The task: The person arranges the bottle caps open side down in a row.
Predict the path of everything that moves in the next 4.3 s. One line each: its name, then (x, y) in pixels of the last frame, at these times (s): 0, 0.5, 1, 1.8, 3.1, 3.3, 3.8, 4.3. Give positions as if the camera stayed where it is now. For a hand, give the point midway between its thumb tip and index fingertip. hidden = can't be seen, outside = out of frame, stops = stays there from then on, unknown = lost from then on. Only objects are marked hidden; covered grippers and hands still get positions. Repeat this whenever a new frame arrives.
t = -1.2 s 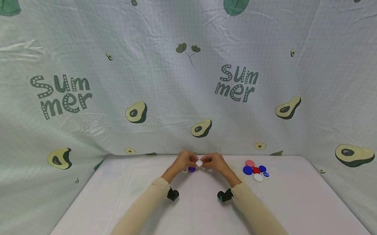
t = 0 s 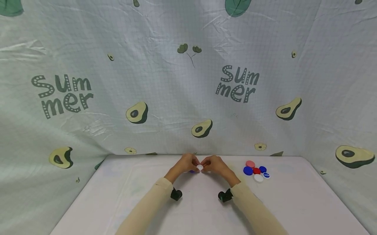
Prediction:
large white bottle cap: (259, 178) (259, 178) (259, 178) (259, 178) (261, 177) (259, 175) (252, 171) (244, 167)
left hand: (197, 168) (213, 167) (237, 173) (254, 178) (255, 179) (253, 176) (247, 172) (239, 168)
right hand: (200, 168) (226, 165) (258, 173) (261, 179) (260, 178) (258, 177) (252, 172) (246, 171)

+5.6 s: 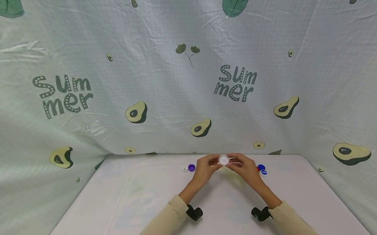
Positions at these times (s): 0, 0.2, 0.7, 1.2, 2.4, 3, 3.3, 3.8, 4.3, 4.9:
large white bottle cap: (224, 160) (220, 159) (214, 159) (210, 161) (207, 162) (207, 166) stops
left hand: (220, 161) (216, 161) (210, 160) (206, 162) (203, 163) (203, 167) (203, 165) (223, 164) (239, 166) (244, 169)
right hand: (225, 161) (220, 161) (214, 160) (210, 162) (207, 164) (207, 167) (209, 165) (232, 163) (249, 169) (248, 171)

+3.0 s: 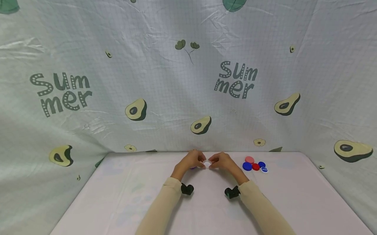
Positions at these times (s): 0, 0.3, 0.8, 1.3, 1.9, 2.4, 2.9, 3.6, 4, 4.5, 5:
large blue bottle cap: (247, 166) (247, 166) (247, 166) (247, 166) (247, 166) (247, 164) (246, 159) (241, 155) (236, 155) (228, 154) (219, 153)
left hand: (203, 165) (203, 163) (223, 162) (239, 163) (244, 166) (243, 165) (242, 159) (237, 155) (232, 156) (222, 154) (216, 155)
right hand: (207, 164) (209, 163) (233, 161) (249, 166) (248, 168) (247, 165) (246, 160) (242, 157) (236, 157) (231, 159) (219, 153)

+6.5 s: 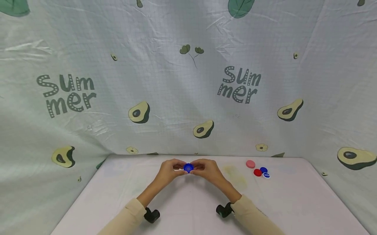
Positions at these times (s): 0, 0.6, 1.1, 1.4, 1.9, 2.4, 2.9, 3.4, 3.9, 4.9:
large blue bottle cap: (188, 168) (183, 175) stops
left hand: (184, 169) (179, 175) (180, 177) (180, 178) (184, 169) (215, 169) (232, 163) (243, 164) stops
right hand: (188, 168) (185, 175) (185, 177) (186, 177) (209, 171) (241, 161) (251, 163) (249, 164) (249, 164) (247, 162)

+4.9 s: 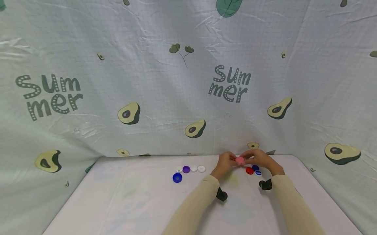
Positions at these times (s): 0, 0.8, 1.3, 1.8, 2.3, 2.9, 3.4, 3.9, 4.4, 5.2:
pink bottle cap: (240, 160) (239, 159) (235, 160) (229, 166) (217, 169) (205, 168) (195, 165) (188, 168) (185, 173) (185, 179)
left hand: (236, 161) (233, 160) (230, 161) (224, 166) (213, 169) (198, 166) (190, 166) (184, 168) (181, 174) (181, 178)
right hand: (239, 161) (238, 160) (235, 161) (227, 166) (217, 172) (204, 169) (195, 167) (187, 168) (185, 174) (186, 179)

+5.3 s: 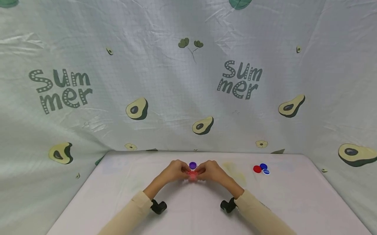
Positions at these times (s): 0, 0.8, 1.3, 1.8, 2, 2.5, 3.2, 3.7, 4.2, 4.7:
red bottle cap: (257, 169) (257, 169) (257, 169) (257, 169) (257, 169) (257, 169) (258, 169) (255, 165) (248, 165) (235, 165)
left hand: (188, 175) (190, 175) (193, 168) (226, 167) (238, 166) (252, 167) (254, 170) (251, 166) (243, 166) (230, 166)
right hand: (193, 176) (194, 174) (202, 170) (244, 167) (254, 165) (257, 167) (257, 171) (253, 167) (246, 166) (232, 167)

